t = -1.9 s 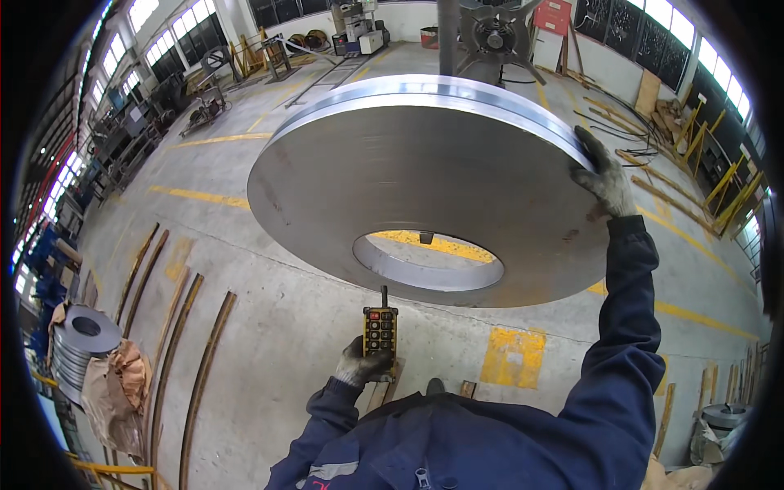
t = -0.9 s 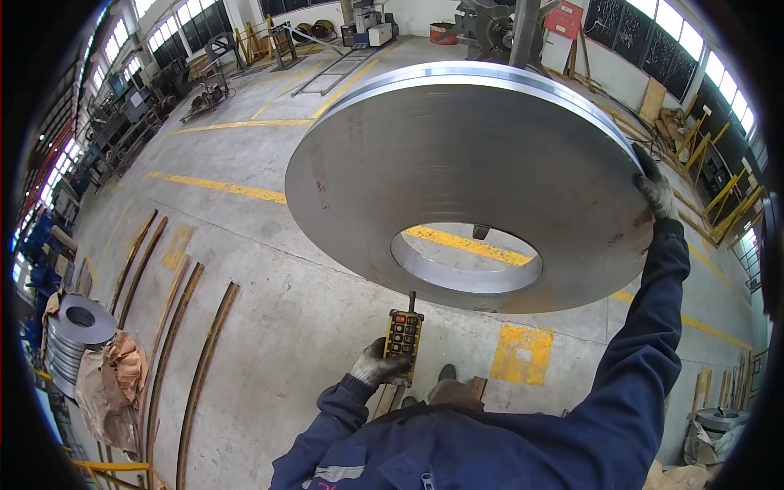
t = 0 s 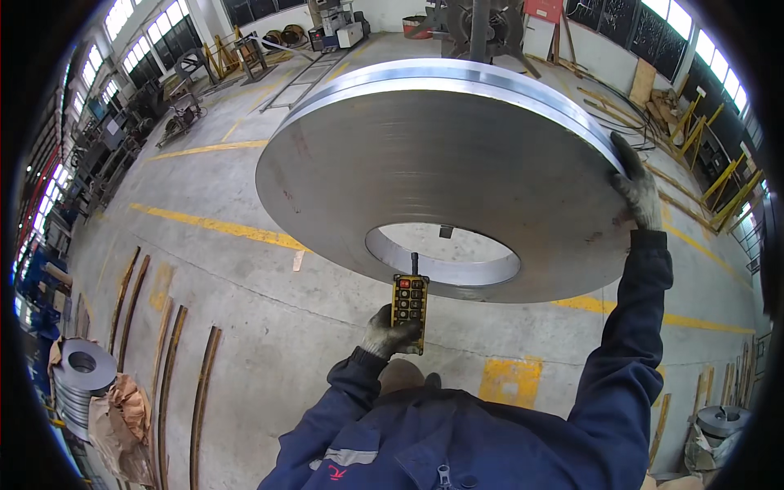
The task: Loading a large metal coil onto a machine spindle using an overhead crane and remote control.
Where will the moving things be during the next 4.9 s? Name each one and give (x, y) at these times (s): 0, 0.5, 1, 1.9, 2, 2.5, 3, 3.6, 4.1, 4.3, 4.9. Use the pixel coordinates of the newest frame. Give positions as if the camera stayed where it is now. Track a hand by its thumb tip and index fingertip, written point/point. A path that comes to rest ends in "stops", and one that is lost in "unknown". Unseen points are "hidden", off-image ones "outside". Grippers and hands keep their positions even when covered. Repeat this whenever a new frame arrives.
large steel coil: (446, 181) (451, 143) (455, 114) (467, 69) (465, 65) (460, 63) (467, 45) (471, 40) (471, 39) (468, 39) (472, 50)
yellow crane remote control: (409, 310) (414, 256) (408, 227) (431, 159) (432, 152) (440, 131) (444, 107) (457, 91) (457, 84) (456, 76) (457, 53)
left hand: (416, 323)/(411, 311) (419, 268)/(417, 262) (412, 232)/(409, 235) (436, 163)/(434, 168) (437, 157)/(435, 161) (443, 134)/(439, 137) (449, 108)/(446, 113) (460, 91)/(458, 95) (460, 85)/(457, 88) (460, 76)/(457, 80) (460, 50)/(457, 53)
right hand: (616, 178)/(620, 134) (594, 140)/(602, 115) (572, 109)/(584, 94) (539, 71)/(549, 56) (538, 66)/(547, 53) (536, 52)/(547, 48) (527, 41)/(535, 36) (524, 35)/(530, 30) (524, 34)/(531, 30) stops

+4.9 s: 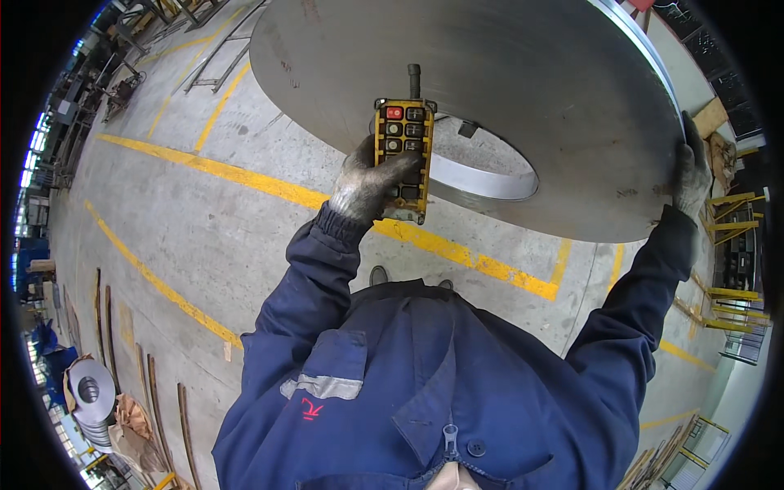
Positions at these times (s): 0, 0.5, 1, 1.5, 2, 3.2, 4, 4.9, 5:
large steel coil: (478, 92) (489, 64) (486, 60) (497, 51) (484, 48) (510, 27) (512, 35) (484, 91) (486, 89)
yellow crane remote control: (403, 157) (395, 176) (397, 196) (402, 197) (406, 196) (406, 188) (404, 193) (413, 174) (415, 173)
left hand: (414, 156)/(409, 142) (402, 181)/(401, 168) (404, 203)/(403, 191) (410, 205)/(409, 193) (417, 204)/(416, 193) (417, 201)/(414, 184) (414, 204)/(413, 191) (425, 149)/(420, 146) (429, 150)/(422, 146)
right hand: (687, 140)/(689, 113) (673, 128)/(681, 106) (675, 130)/(684, 107) (684, 132)/(688, 98) (698, 144)/(705, 104) (734, 147)/(729, 115) (713, 136)/(716, 106) (673, 139)/(683, 111) (674, 139)/(683, 111)

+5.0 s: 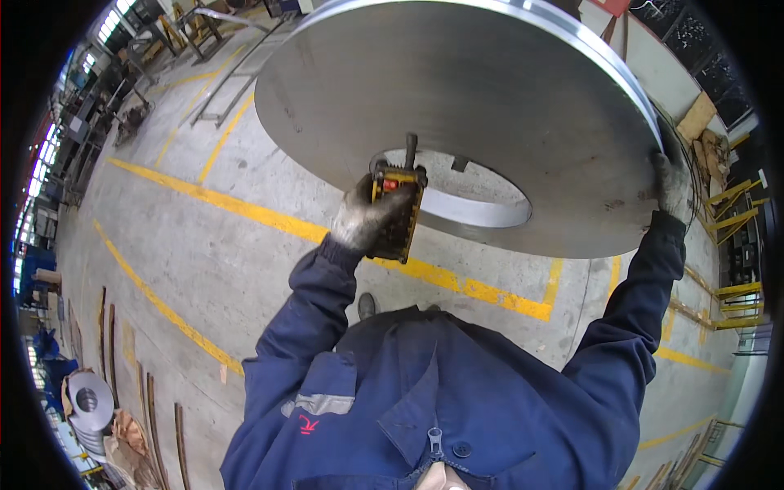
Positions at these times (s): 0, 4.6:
yellow crane remote control: (396, 213) (406, 251)
left hand: (407, 190)/(402, 186) (410, 237)/(414, 234)

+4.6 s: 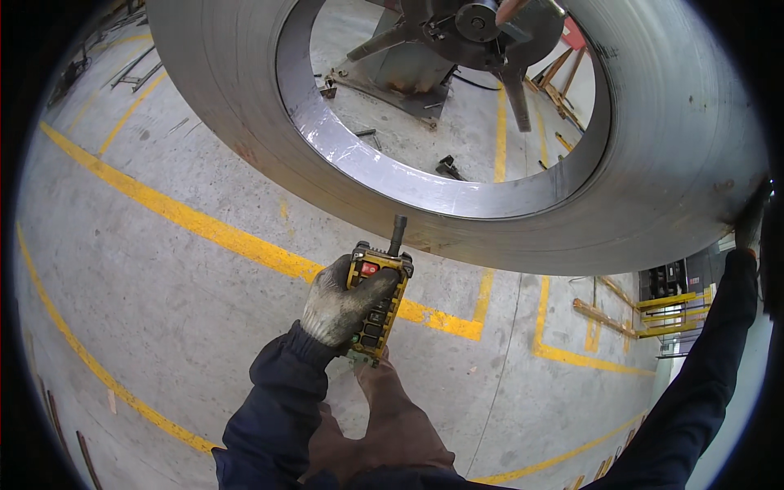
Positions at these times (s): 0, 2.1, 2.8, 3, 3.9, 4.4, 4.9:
large steel coil: (459, 104) hidden (444, 120) (457, 116) (460, 108) (453, 103) (468, 91)
yellow crane remote control: (374, 300) (316, 269) (342, 267) (361, 266) (374, 269) (376, 256) (384, 248)
left hand: (386, 275)/(386, 268) (331, 287)/(320, 256) (353, 288)/(339, 246) (372, 291)/(353, 238) (382, 294)/(367, 243) (381, 283)/(370, 230) (386, 275)/(382, 225)

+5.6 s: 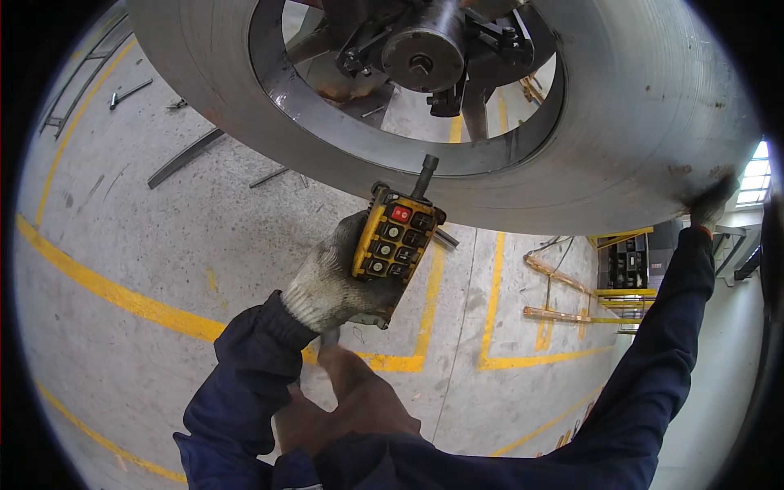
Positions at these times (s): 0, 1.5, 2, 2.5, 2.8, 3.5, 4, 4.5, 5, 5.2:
large steel coil: (429, 80) (452, 59) (454, 45) (435, 21) (438, 10) outside outside outside outside (436, 2)
yellow crane remote control: (393, 250) (428, 198) (420, 203) (372, 235) (280, 259) (235, 167) (238, 142) (267, 105) (284, 104) (280, 106)
left hand: (405, 293)/(384, 219) (431, 234)/(411, 174) (421, 245)/(402, 184) (382, 269)/(351, 214) (304, 276)/(276, 239) (249, 187)/(238, 150) (250, 162)/(241, 128) (276, 121)/(261, 91) (295, 115)/(280, 96) (292, 116)/(275, 100)
right hand: (726, 176)/(729, 165) (722, 151)/(724, 140) (721, 116)/(713, 110) (701, 91)/(691, 79) unknown

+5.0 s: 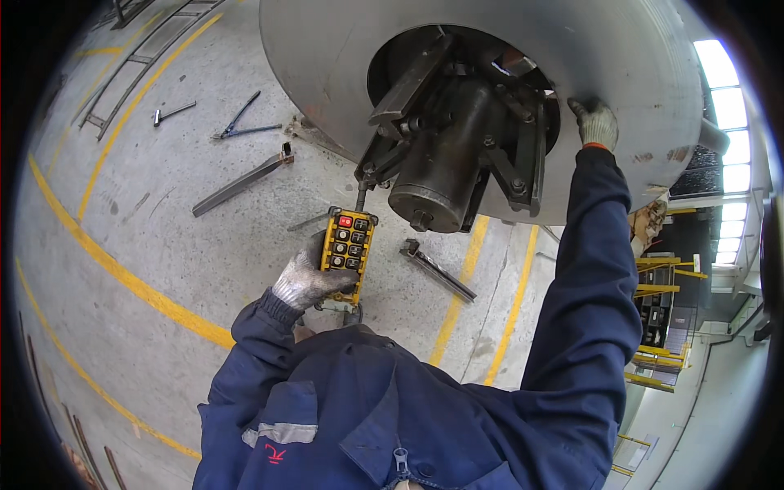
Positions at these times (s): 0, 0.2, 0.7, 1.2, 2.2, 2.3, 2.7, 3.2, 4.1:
large steel coil: (472, 92) (473, 96) (478, 95) (482, 103) (494, 107) (501, 110) (502, 103) (496, 104) (480, 98)
yellow crane remote control: (345, 255) (342, 253) (347, 251) (349, 250) (352, 243) (352, 246) (330, 253) (342, 254) (336, 260)
left hand: (354, 276)/(341, 236) (352, 275)/(337, 236) (353, 270)/(342, 231) (351, 269)/(346, 234) (350, 261)/(349, 230) (350, 264)/(349, 233) (330, 265)/(335, 237) (342, 268)/(339, 239) (341, 276)/(338, 243)
right hand: (573, 98)/(592, 105) (575, 98)/(591, 104) (580, 105)/(594, 116) (590, 63)/(602, 77) (610, 67)/(611, 69) (627, 66)/(625, 70) (626, 72)/(626, 73) (614, 59)/(614, 65) (583, 73)/(599, 83)

